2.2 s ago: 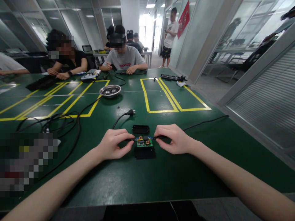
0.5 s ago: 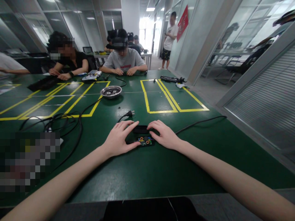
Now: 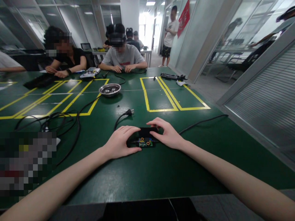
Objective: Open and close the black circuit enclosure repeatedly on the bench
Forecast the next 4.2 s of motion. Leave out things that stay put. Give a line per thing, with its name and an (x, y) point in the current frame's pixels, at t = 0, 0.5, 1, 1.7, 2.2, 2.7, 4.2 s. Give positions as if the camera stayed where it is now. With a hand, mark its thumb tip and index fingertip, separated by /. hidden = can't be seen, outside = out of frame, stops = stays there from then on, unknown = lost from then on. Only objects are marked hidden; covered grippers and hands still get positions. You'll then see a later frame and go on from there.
black plastic enclosure lid: (147, 132) (145, 136) (144, 140) (146, 139) (145, 140) (142, 138) (167, 107)
black plastic enclosure base: (145, 145) (145, 146) (144, 145) (146, 143) (145, 144) (142, 143) (167, 110)
left hand: (141, 149)/(142, 131) (140, 149)/(142, 127) (141, 148)/(141, 137) (143, 147)/(143, 138) (144, 147)/(143, 137) (143, 145)/(139, 139) (135, 136)/(139, 125)
right hand: (151, 132)/(146, 126) (148, 139)/(140, 133) (148, 147)/(142, 141) (148, 147)/(144, 137) (149, 143)/(145, 137) (153, 147)/(139, 134) (166, 112)/(165, 98)

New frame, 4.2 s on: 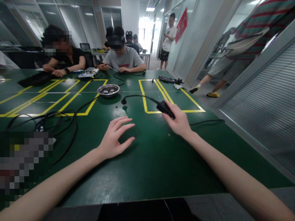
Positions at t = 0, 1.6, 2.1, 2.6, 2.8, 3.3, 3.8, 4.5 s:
green circuit board with attached power cord: hidden (190, 110) (192, 109) (194, 109) (180, 112) (144, 145) (141, 140) (141, 139)
black plastic enclosure lid: (165, 109) (194, 106) (196, 107) (197, 109) (183, 112) (141, 137) (138, 130) (138, 128)
black plastic enclosure base: (165, 112) (189, 112) (189, 111) (186, 111) (174, 115) (145, 157) (142, 151) (142, 151)
left hand: (133, 137)/(137, 126) (136, 143)/(141, 138) (136, 143)/(140, 140) (137, 144)/(140, 143) (137, 143)/(140, 143) (137, 146)/(138, 144) (133, 141)/(135, 140) (135, 143)/(135, 137)
right hand: (164, 114)/(164, 101) (197, 104)/(195, 108) (190, 108)/(194, 106) (189, 109)/(193, 109) (175, 114)/(177, 111) (144, 154)/(138, 142) (145, 154)/(139, 135) (142, 150)/(139, 133)

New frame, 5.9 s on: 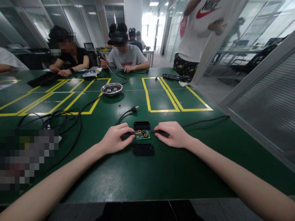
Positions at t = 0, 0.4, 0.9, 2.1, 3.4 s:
green circuit board with attached power cord: (143, 134) (144, 146) (144, 150) (146, 140) (145, 137)
black plastic enclosure base: (144, 150) (144, 150) (144, 150) (146, 144) (145, 141)
left hand: (133, 136)/(134, 135) (131, 146)/(132, 146) (132, 150)/(132, 150) (135, 141)/(133, 144) (137, 144)/(138, 131)
right hand: (156, 134)/(155, 134) (157, 143)/(156, 143) (155, 146)/(157, 147) (153, 133)/(153, 136) (151, 133)/(146, 131)

